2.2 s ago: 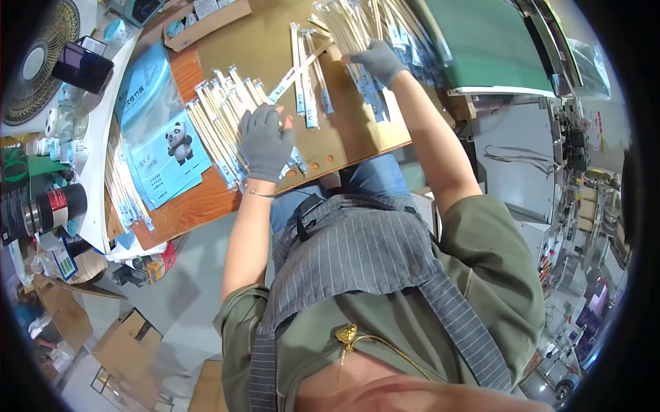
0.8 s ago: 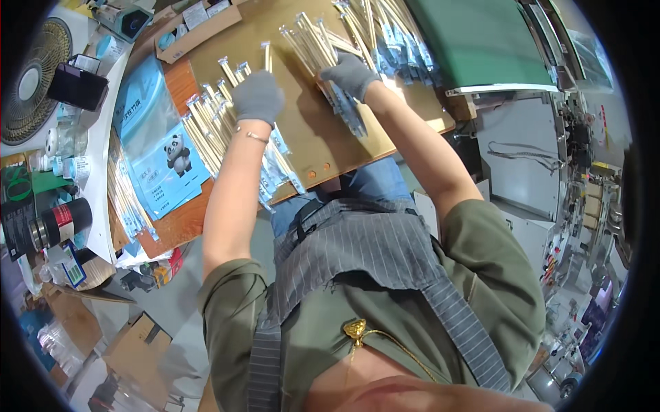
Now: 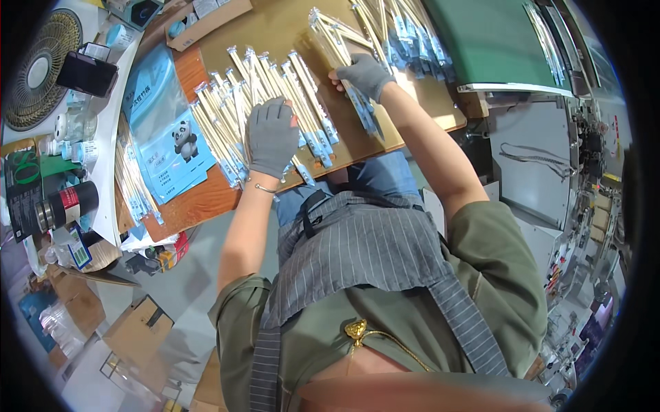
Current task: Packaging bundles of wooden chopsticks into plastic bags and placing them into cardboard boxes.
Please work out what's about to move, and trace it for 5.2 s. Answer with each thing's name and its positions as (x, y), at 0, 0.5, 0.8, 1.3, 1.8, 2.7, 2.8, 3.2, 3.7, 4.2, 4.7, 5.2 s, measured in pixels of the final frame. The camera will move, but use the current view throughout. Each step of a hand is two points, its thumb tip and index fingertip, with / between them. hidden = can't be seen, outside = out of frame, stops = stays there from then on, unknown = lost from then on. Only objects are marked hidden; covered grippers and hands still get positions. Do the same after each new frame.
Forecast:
bundle of wrapped chopsticks: (349, 76) (338, 70) (337, 63) (354, 76) (349, 179) (359, 174) (354, 176) (361, 199) (366, 204) (366, 204) (363, 166) (375, 184)
loose pile of wrapped chopsticks: (253, 115) (239, 115) (241, 119) (241, 119) (241, 119) (241, 119) (241, 119) (241, 119) (241, 119) (247, 130) (286, 177) (286, 177)
left hand: (295, 119)/(291, 102) (306, 119)/(295, 100) (340, 52)/(314, 56) (352, 39)/(343, 63) (364, 204)/(355, 184) (359, 209)/(362, 202) (354, 208)/(358, 203) (327, 185)/(328, 173) (294, 169)/(284, 145) (263, 144)/(249, 137) (342, 195)/(347, 178) (344, 190)/(350, 180)
right hand: (331, 74)/(334, 77) (318, 73)/(338, 53) (370, 11)/(407, 3) (359, 42)/(350, 51) (361, 201)/(352, 179) (355, 173)/(343, 160) (347, 175)/(339, 161) (355, 145)/(340, 139) (291, 127)/(290, 122) (290, 93)/(274, 101) (387, 164)/(389, 162) (395, 170)/(388, 156)

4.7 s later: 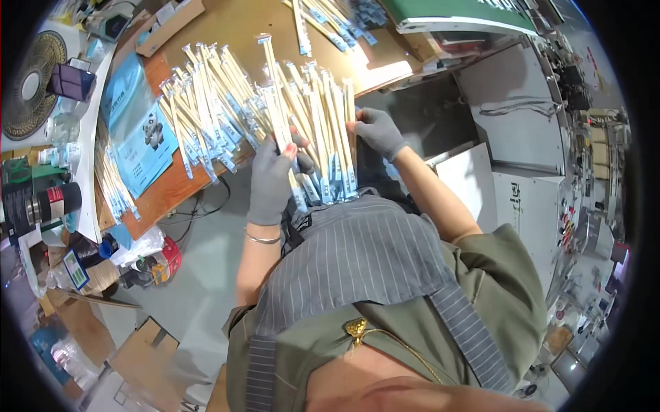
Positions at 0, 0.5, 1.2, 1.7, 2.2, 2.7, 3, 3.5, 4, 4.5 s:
bundle of wrapped chopsticks: (325, 134) (322, 127) (313, 133) (307, 135) (307, 118) (313, 146) (313, 146) (306, 132) (306, 135) (316, 141)
left hand: (292, 147)/(296, 133) (291, 140)/(299, 132) (271, 140)/(279, 136) (215, 121)/(199, 118) (343, 147)/(338, 127) (288, 138)/(290, 124) (232, 128)/(250, 125) (200, 110)/(215, 109) (273, 118)/(266, 105) (290, 125)/(300, 121)
right hand: (347, 125)/(352, 125) (335, 104)/(327, 95) (368, 102)/(370, 104) (331, 116)/(352, 102) (341, 104)/(331, 94) (318, 92)/(308, 92) (357, 76)/(346, 76) (338, 112)/(341, 115) (337, 61)/(311, 68) (340, 118)/(347, 117)

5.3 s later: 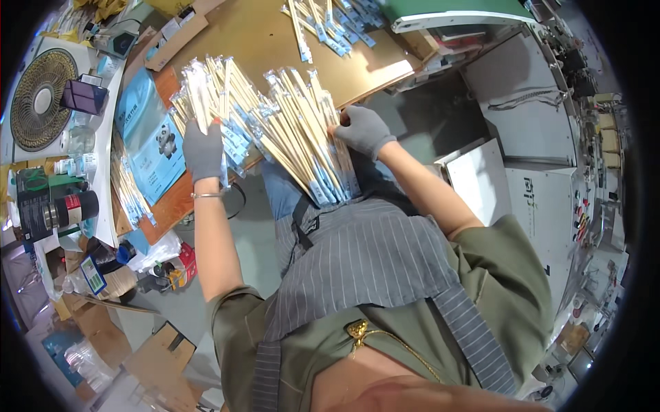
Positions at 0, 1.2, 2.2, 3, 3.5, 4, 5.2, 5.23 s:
bundle of wrapped chopsticks: (307, 139) (304, 132) (314, 144) (288, 165) (317, 168) (326, 180) (291, 59) (274, 50)
blue panda plastic bag: (150, 136) (150, 136) (150, 136) (140, 139) (193, 110) (198, 99) (283, 32) (269, 27)
loose pile of wrapped chopsticks: (219, 111) (202, 95) stops
left hand: (216, 118)/(205, 119) (315, 153)/(312, 160) (296, 139)/(307, 116) (130, 167)/(130, 173) (216, 114)/(228, 125) (230, 98)/(228, 85) (322, 118)/(326, 102) (298, 101)/(301, 87)
right hand: (334, 128)/(345, 124) (312, 149)/(306, 138) (267, 114)/(251, 113) (244, 130)/(244, 128) (271, 115)/(259, 106) (268, 116)/(249, 108) (318, 122)/(320, 117) (307, 106)/(309, 97)

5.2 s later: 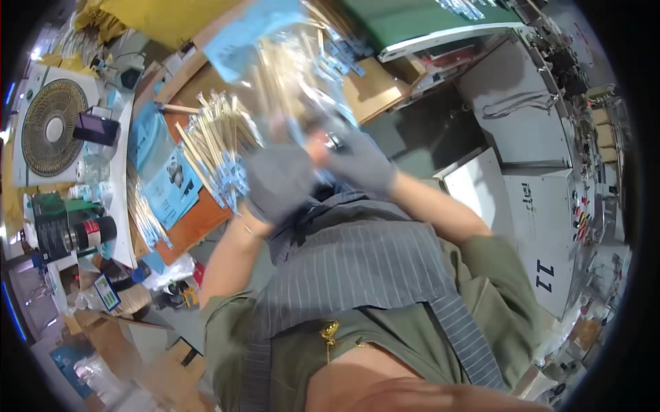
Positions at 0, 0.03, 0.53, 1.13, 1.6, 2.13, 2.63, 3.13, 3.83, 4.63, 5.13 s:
bundle of wrapped chopsticks: (287, 98) (271, 89) (235, 100) (235, 100) (235, 100) (235, 100) (235, 100) hidden hidden hidden hidden
blue panda plastic bag: (276, 77) (263, 71) (224, 93) (224, 93) (224, 93) (224, 93) (224, 93) (224, 93) (224, 93) (224, 93) hidden
bundle of wrapped chopsticks: (335, 41) (335, 41) (310, 54) (294, 31) (338, 159) (311, 179) (305, 182) (329, 186) (366, 197) (259, 267) (272, 392)
blue panda plastic bag: (163, 170) (163, 170) (163, 170) (163, 170) (163, 170) (163, 170) (156, 162) (248, 117) (308, 124) (243, 286) (268, 403)
left hand: (317, 158)/(319, 145) (295, 143)/(297, 130) (279, 44)/(277, 58) (305, 42)/(289, 24) (320, 139)/(332, 128) (175, 206)/(173, 202) (159, 182)/(157, 188) (251, 131)/(252, 126) (337, 177)/(319, 165) (304, 298)/(292, 295) outside
right hand: (314, 161)/(317, 151) (304, 146)/(306, 134) (307, 34)/(325, 22) (302, 33)/(292, 8) (301, 118)/(282, 117) (269, 134)/(269, 138) (263, 148)/(244, 137) (300, 133)/(284, 129) (352, 153)/(331, 129) (291, 272)/(283, 249) (250, 410)/(246, 406)

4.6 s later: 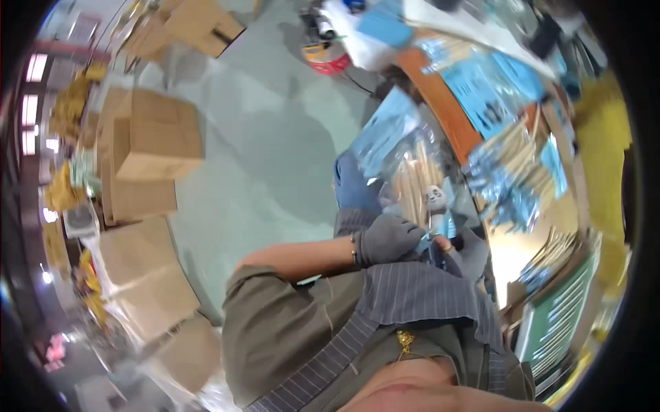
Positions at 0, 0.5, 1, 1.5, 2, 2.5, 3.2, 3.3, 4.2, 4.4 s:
bundle of wrapped chopsticks: (418, 185) (228, 179) (161, 115) (191, 96) (201, 252) (269, 326) (180, 214) (173, 207) (168, 149) (140, 160)
blue panda plastic bag: (407, 170) (243, 181) (170, 118) (205, 100) (212, 256) (279, 326) (194, 220) (187, 212) (179, 154) (149, 166)
plain open cardboard box: (157, 134) (157, 134) (157, 134) (145, 144) (181, 112) (259, 109) (186, 86) (175, 78) stops
cardboard box with black tape: hidden (116, 118) (116, 118) (116, 118) (116, 118) (116, 118) (116, 118) (116, 118) (124, 114) (124, 103)
left hand: (414, 252)/(417, 241) (224, 210)/(224, 209) (145, 145)/(152, 149) (151, 144)/(151, 148) (159, 131)/(161, 130) (164, 121)/(166, 117) (104, 132)/(101, 128) (111, 157)/(106, 157) (127, 96)/(127, 89) (115, 79)/(116, 73)
right hand: (439, 243)/(452, 232) (243, 170)/(242, 156) (169, 90)/(168, 98) (191, 107)/(186, 105) (218, 275)/(214, 267) (272, 346)/(269, 340) (178, 239)/(175, 234) (170, 225)/(167, 222) (160, 159)/(162, 158) (132, 168)/(134, 166)

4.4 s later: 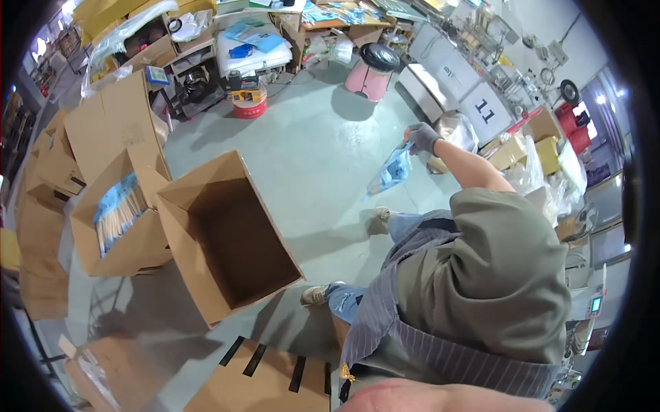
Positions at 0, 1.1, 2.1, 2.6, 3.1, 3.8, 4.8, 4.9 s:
bundle of wrapped chopsticks: (393, 169) (455, 116) outside (333, 9) (298, 69) hidden hidden hidden
blue panda plastic bag: (393, 169) (455, 116) outside (340, 11) (300, 70) hidden hidden hidden
cardboard box with black tape: (263, 384) (287, 79) (304, 64) stops
left hand: (203, 411)/(188, 411) outside/(271, 1) outside/(392, 7) (330, 8)/(329, 10) (294, 67)/(294, 68) (350, 2)/(347, 3) (372, 11)/(367, 8) (375, 12)/(371, 10)
right hand: (408, 135)/(404, 139) (468, 108)/(465, 107) outside outside (362, 12)/(357, 14) (359, 10)/(364, 13) (371, 5)/(368, 0) (369, 4)/(368, 3)

